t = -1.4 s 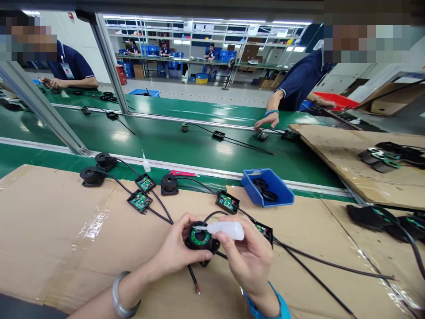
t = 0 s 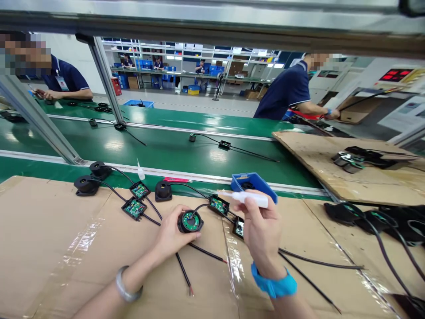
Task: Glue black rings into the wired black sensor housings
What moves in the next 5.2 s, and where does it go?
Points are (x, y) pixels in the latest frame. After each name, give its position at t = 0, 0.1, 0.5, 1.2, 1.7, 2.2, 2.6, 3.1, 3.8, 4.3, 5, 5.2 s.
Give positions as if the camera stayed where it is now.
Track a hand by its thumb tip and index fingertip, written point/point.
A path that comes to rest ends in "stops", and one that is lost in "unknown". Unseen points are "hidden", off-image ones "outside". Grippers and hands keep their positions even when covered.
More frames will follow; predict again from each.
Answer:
wired black sensor housing: (190, 222) (191, 216) (187, 222) (188, 224) (188, 223) (188, 223) (187, 224) (187, 225) (185, 242) (187, 241) (190, 243) (190, 243)
white glue bottle: (250, 198) (242, 187) (209, 180) stops
black plastic ring: hidden hidden hidden hidden hidden hidden (242, 187) (175, 207) (183, 236) (186, 235) (188, 237) (188, 237)
left hand: (198, 234)/(192, 215) (197, 228)/(191, 210) (191, 230)/(192, 210) (193, 231)/(193, 213) (191, 231)/(192, 214) (191, 231)/(192, 214) (194, 228)/(191, 205) (181, 210)/(183, 197) (185, 242)/(186, 224) (186, 244)/(192, 238) (185, 247)/(194, 243) (188, 246)/(197, 246)
right hand: (244, 197)/(244, 193) (235, 186)/(240, 183) (205, 173)/(206, 175) (209, 219)/(210, 224) (240, 186)/(243, 188) (242, 193)/(242, 191) (245, 194)/(240, 192) (193, 232)/(196, 209) (194, 246)/(196, 240) (199, 244)/(198, 237) (207, 241)/(204, 251) (208, 243)/(202, 250)

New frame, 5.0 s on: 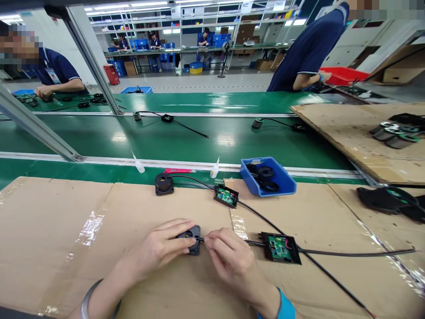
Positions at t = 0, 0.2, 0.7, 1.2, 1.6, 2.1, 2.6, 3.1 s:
wired black sensor housing: (191, 242) (191, 242) (193, 241) (191, 240) (193, 233) stops
black plastic ring: (189, 236) (189, 236) (191, 236) (191, 234) (191, 227) stops
left hand: (186, 246)/(196, 242) (189, 246)/(199, 246) (191, 245)/(194, 246) (191, 247)/(198, 245) (196, 227)/(198, 208) (198, 224)/(202, 212) (200, 225)/(204, 216) (197, 221)/(203, 213)
right hand: (211, 240)/(207, 251) (212, 242)/(205, 250) (214, 240)/(203, 243) (201, 246)/(192, 238) (200, 234)/(193, 215) (199, 236)/(191, 218) (200, 237)/(193, 219) (195, 239)/(189, 222)

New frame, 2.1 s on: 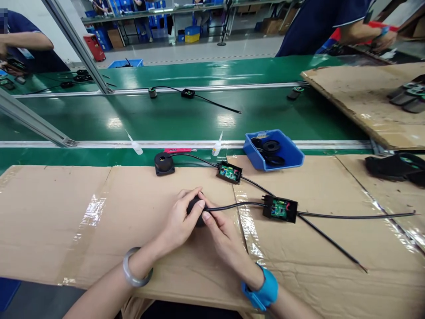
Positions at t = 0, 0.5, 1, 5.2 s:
wired black sensor housing: (197, 211) (197, 212) (195, 210) (163, 182)
black plastic ring: (195, 206) (195, 207) (193, 206) (162, 178)
left hand: (201, 201)/(204, 189) (203, 202)/(206, 193) (200, 198)/(205, 190) (169, 198)/(166, 170)
right hand: (202, 212)/(194, 195) (204, 212)/(195, 196) (198, 214)/(192, 199) (263, 207)/(258, 198)

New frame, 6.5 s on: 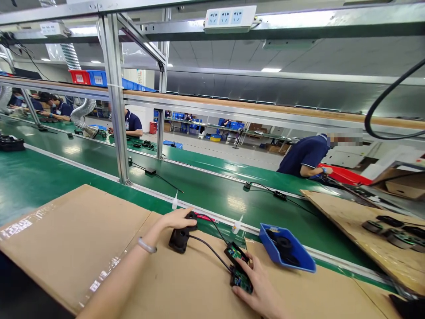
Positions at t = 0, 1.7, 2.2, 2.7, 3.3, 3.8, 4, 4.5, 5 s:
wired black sensor housing: (179, 239) (72, 225) hidden hidden (70, 214) stops
wired black sensor housing: (190, 221) hidden hidden hidden (84, 199) stops
wired black sensor housing: outside outside outside (418, 310) (220, 254) (200, 264) (199, 265) (207, 261) (210, 271)
white glue bottle: (237, 226) (237, 226) (237, 226) (237, 226) (237, 226) (237, 226) (237, 226) (255, 231) (260, 279)
right hand: (236, 285)/(234, 259) (128, 261)/(138, 231) (346, 259)/(355, 254) (407, 303)/(423, 303) outside/(267, 296) (268, 287)/(261, 270) (245, 252)/(244, 242) (253, 229)/(248, 225) (260, 277)/(256, 274)

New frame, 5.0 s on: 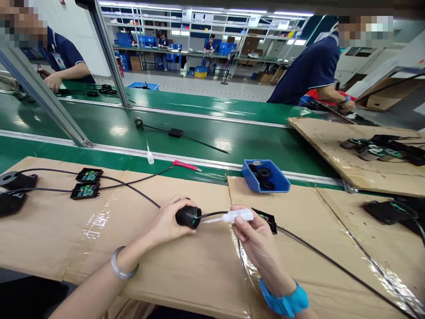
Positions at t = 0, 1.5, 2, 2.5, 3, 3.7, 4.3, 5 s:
wired black sensor housing: (189, 216) (189, 216) (196, 222) (195, 223) (194, 224) (178, 198) (167, 194) (168, 192)
white glue bottle: (236, 216) (220, 221) (224, 223) (216, 224) (214, 227) (249, 193) (230, 167) (209, 166)
left hand: (195, 234)/(197, 208) (190, 225)/(196, 207) (205, 236)/(195, 214) (206, 235)/(193, 217) (206, 236)/(194, 217) (184, 208)/(181, 192) (171, 199)/(171, 187) (169, 194)/(170, 182)
right hand: (235, 215)/(232, 210) (213, 222)/(214, 218) (215, 222)/(218, 216) (206, 223)/(208, 218) (205, 227)/(206, 221) (243, 194)/(246, 190) (224, 163)/(228, 166) (221, 159)/(223, 157)

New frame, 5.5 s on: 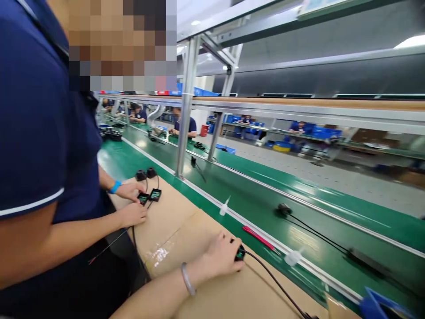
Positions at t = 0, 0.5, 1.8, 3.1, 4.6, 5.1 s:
wired black sensor housing: (238, 253) (233, 251) (243, 289) (241, 288) (239, 286) (256, 283)
black plastic ring: hidden hidden (240, 283) (238, 288) (236, 285) (252, 278)
left hand: (244, 266)/(239, 248) outside/(266, 292) (236, 294)/(247, 297) (240, 304)/(245, 305) (230, 293)/(240, 305) (258, 290)/(265, 292)

